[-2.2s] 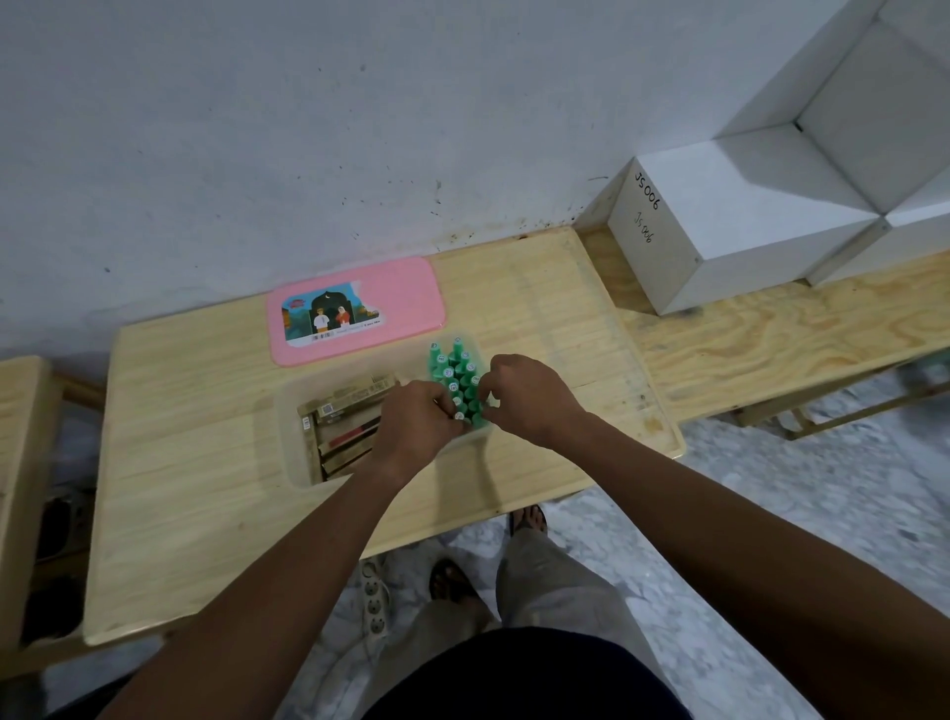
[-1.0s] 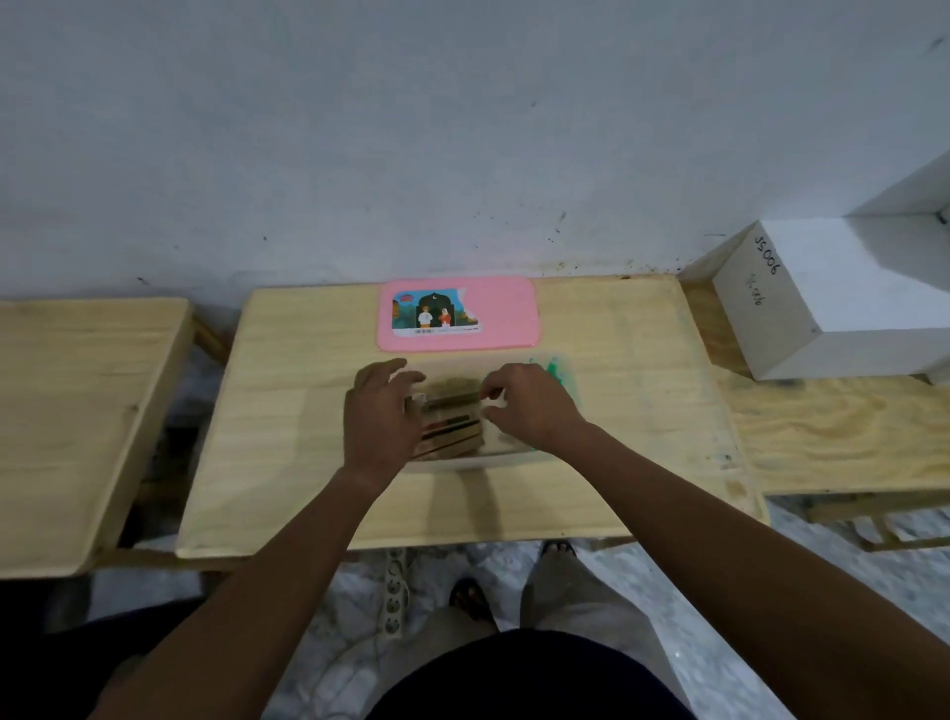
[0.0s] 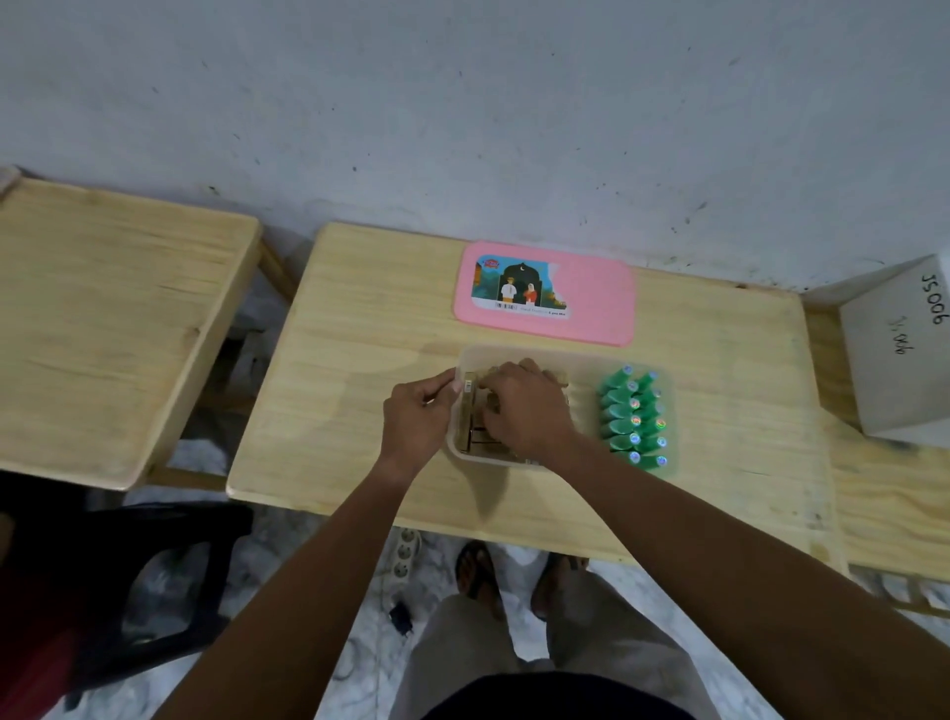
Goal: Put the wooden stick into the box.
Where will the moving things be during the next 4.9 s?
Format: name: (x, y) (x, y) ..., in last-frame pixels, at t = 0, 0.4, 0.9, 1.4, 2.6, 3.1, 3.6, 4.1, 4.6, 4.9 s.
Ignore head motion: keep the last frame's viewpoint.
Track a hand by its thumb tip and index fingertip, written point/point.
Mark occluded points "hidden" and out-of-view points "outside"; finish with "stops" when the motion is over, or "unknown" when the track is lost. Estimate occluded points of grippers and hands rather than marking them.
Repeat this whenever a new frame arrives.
slim tan stick with red and black stripe: hidden hidden hidden hidden hidden hidden (523, 398) (528, 411) (480, 414) (475, 411)
right hand: (487, 406)/(488, 396) (478, 395)/(475, 383) (481, 389)/(469, 377) (473, 391)/(464, 381) (470, 375)/(492, 387) (473, 387)/(475, 374) (519, 394)/(503, 390) (517, 388)/(507, 365) (500, 404)/(480, 379) (470, 399)/(479, 378)

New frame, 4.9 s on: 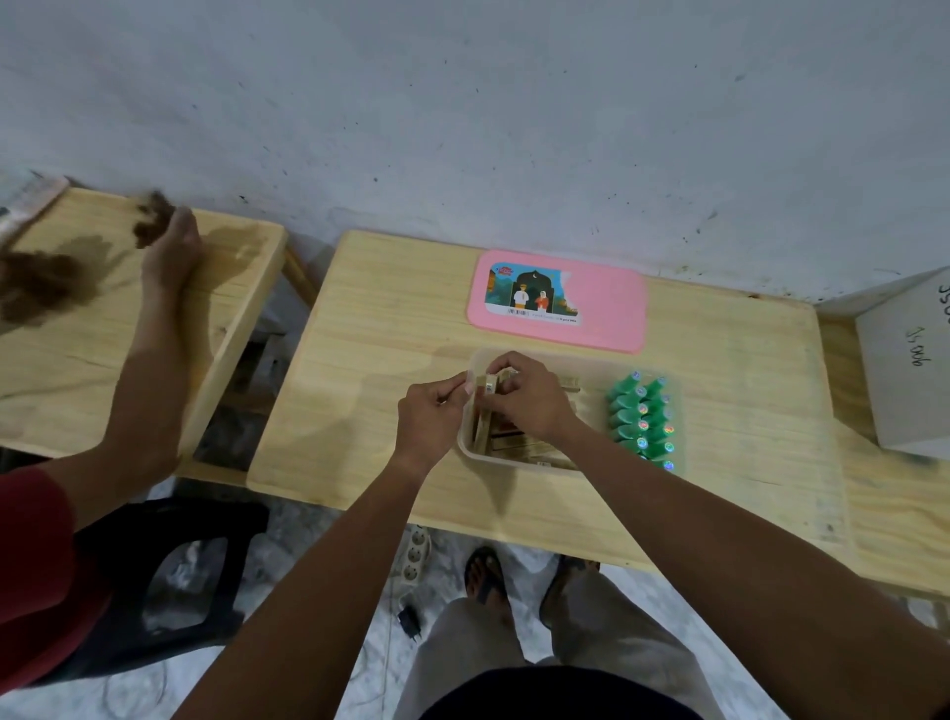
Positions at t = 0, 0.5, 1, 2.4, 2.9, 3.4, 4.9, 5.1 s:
slim tan stick with red and black stripe: hidden hidden hidden (531, 383) (509, 405) (498, 382) (481, 368) (480, 365)
left hand: (467, 382)/(468, 372) (467, 383)/(466, 371) (467, 383)/(467, 372) (467, 383)/(465, 373) (491, 391)/(493, 369) (499, 394)/(514, 388) (484, 376)/(498, 368) (483, 372)/(487, 357)
right hand: (481, 401)/(490, 381) (491, 404)/(480, 381) (493, 405)/(489, 378) (531, 376)/(535, 341) (520, 391)/(531, 373) (542, 426)/(534, 412) (522, 418)/(530, 396) (515, 411)/(515, 408)

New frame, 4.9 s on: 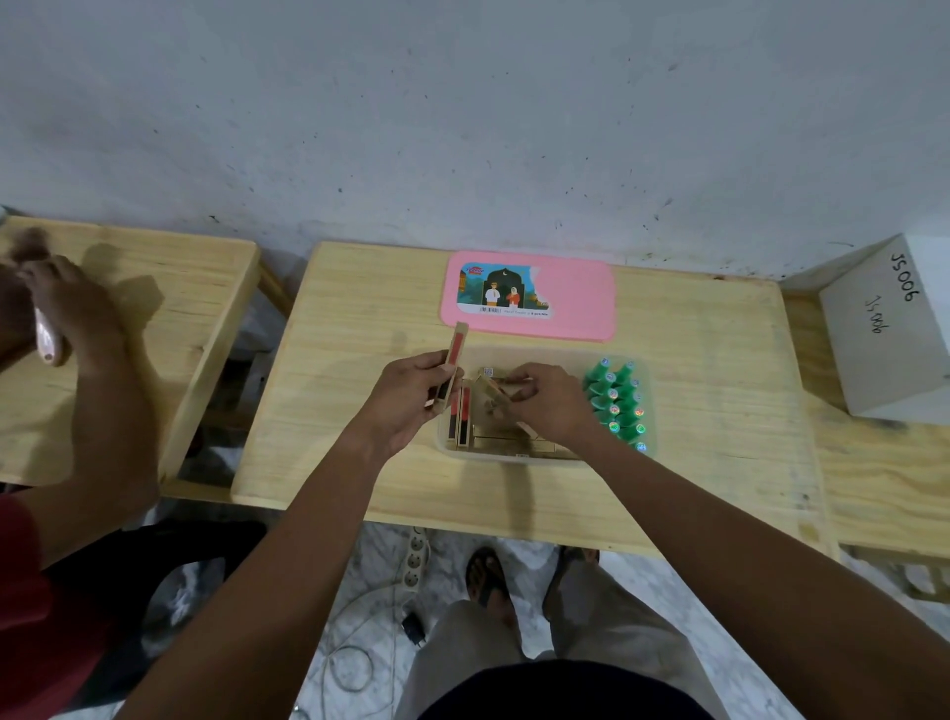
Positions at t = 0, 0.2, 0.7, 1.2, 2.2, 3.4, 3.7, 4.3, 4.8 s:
slim tan stick with red and black stripe: (451, 365) (450, 362) (462, 384) (471, 395) (456, 411) (456, 411) (456, 411) hidden hidden
slim tan stick with red and black stripe: (508, 407) (501, 412) (496, 403) (487, 410) (466, 410) (466, 410) (466, 410) (466, 410) hidden
slim tan stick with red and black stripe: hidden hidden hidden hidden (516, 412) (526, 411) (535, 421) (500, 410) (489, 398)
left hand: (453, 372)/(466, 364) (453, 369)/(456, 354) (459, 384)/(453, 370) (444, 407)/(455, 396) (463, 409)/(462, 369) (460, 404)/(461, 364) (458, 404)/(462, 365) (477, 396)/(473, 369) (490, 392)/(493, 387)
right hand: (496, 411)/(503, 389) (489, 405)/(489, 402) (482, 384)/(488, 397) (481, 407)/(481, 410) (510, 428)/(496, 414) (508, 427)/(509, 395) (513, 409)/(509, 404) (504, 381)/(514, 378) (498, 365)/(505, 370)

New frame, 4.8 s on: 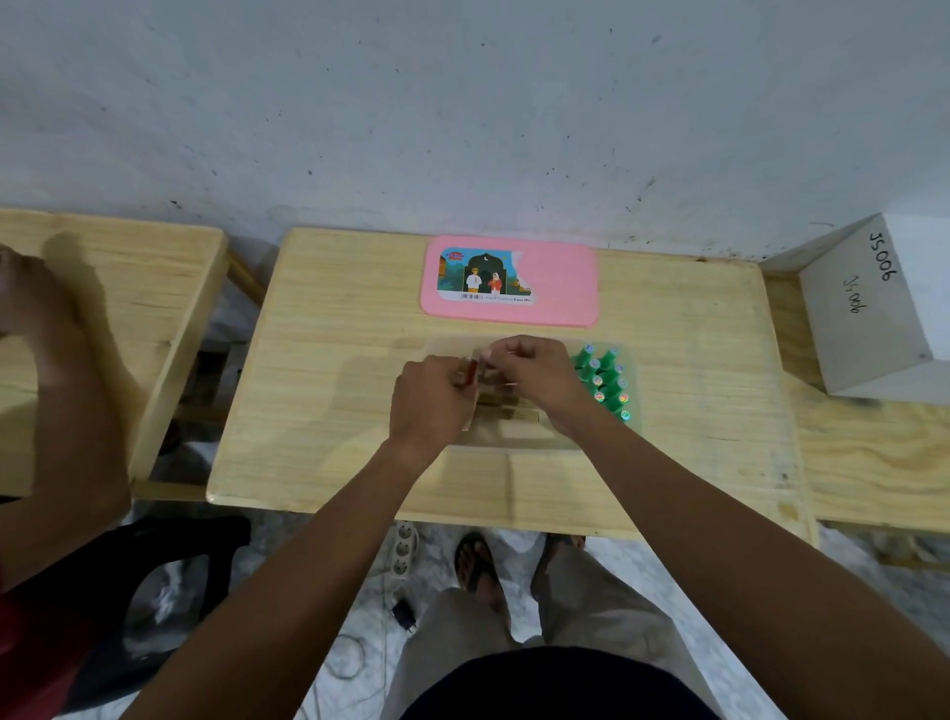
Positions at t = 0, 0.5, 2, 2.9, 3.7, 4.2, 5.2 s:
slim tan stick with red and black stripe: (508, 401) (502, 396) (506, 389) (494, 407) (489, 413) (487, 416) hidden
left hand: (474, 382)/(476, 377) (460, 385)/(446, 338) (465, 397)/(470, 354) (458, 390)/(462, 387) (447, 390)/(458, 378) (457, 382)/(460, 384) (480, 404)/(479, 389)
right hand: (481, 355)/(488, 360) (520, 405)/(509, 385) (510, 392)/(505, 377) (501, 404)/(492, 403) (495, 390)/(497, 398) (485, 404)/(491, 414) (527, 376)/(516, 374)

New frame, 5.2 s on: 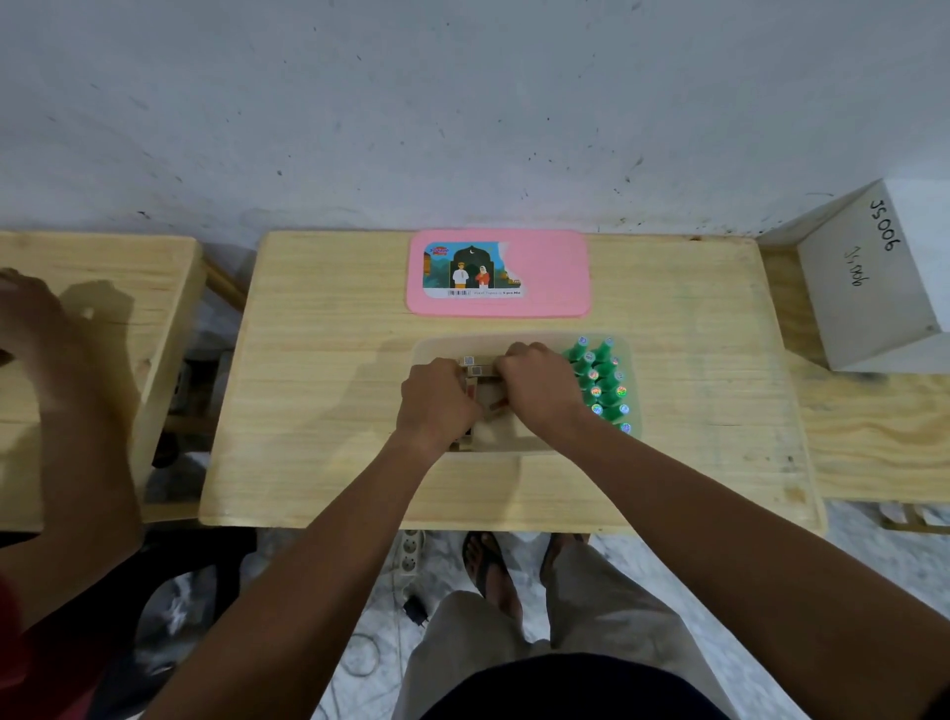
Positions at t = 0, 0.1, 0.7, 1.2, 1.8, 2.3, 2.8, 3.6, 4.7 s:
slim tan stick with red and black stripe: (500, 380) (500, 379) (508, 403) (478, 405) (471, 408) stops
slim tan stick with red and black stripe: hidden hidden hidden hidden hidden (508, 395) (486, 406) stops
left hand: (472, 406)/(470, 391) (469, 407)/(469, 389) (464, 410)/(467, 393) (476, 410)/(461, 402) (462, 420)/(454, 416) (459, 416)/(459, 416) (443, 402)/(453, 407) (421, 372)/(415, 349) (416, 374)/(414, 351)
right hand: (520, 373)/(509, 371) (518, 374)/(510, 374) (501, 394)/(502, 403) (501, 388)/(497, 407) (520, 377)/(510, 362) (506, 386)/(527, 381) (505, 395)/(495, 400) (513, 402)/(524, 374) (512, 396)/(515, 364)

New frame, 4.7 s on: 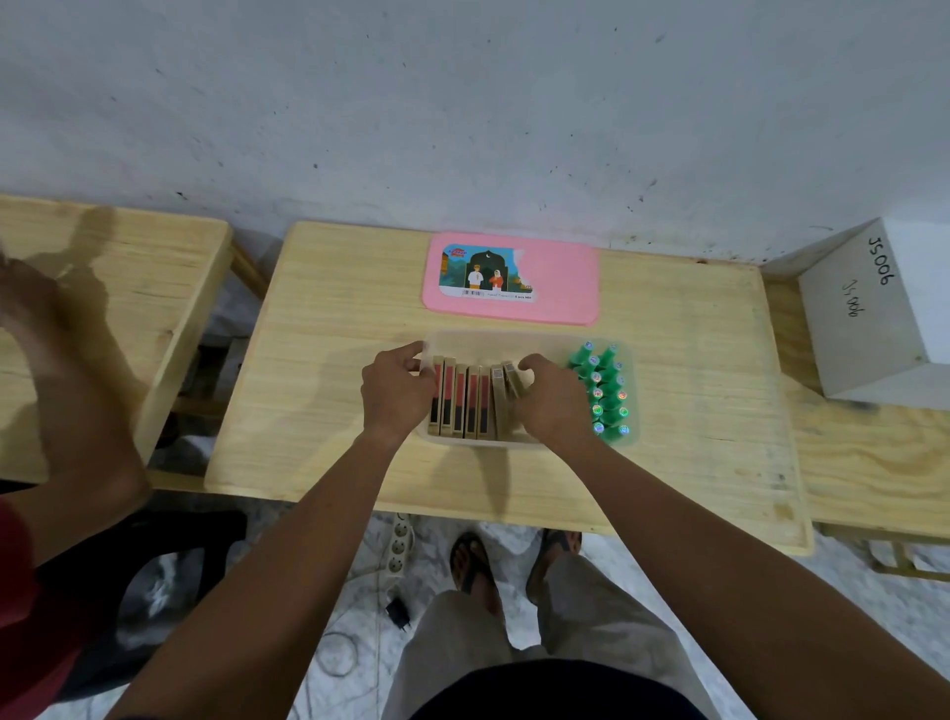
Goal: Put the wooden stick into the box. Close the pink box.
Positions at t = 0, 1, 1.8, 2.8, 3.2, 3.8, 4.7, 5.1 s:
slim tan stick with red and black stripe: (500, 402) (473, 403) hidden hidden hidden hidden hidden hidden
slim tan stick with red and black stripe: (520, 392) hidden (512, 396) (493, 389) (479, 400) stops
left hand: (428, 362)/(427, 342) (427, 363)/(429, 340) (428, 366)/(429, 343) (427, 361)/(425, 341) (428, 365)/(427, 342) (428, 364)/(428, 342) (452, 272)/(414, 254) (426, 281)/(427, 285)
right hand: (517, 393)/(522, 364) (462, 404)/(458, 394) (505, 396)/(514, 364) (489, 379)/(479, 367) (470, 380)/(480, 378) (475, 382)/(481, 394) (585, 291)/(586, 295) (626, 298)/(619, 293)

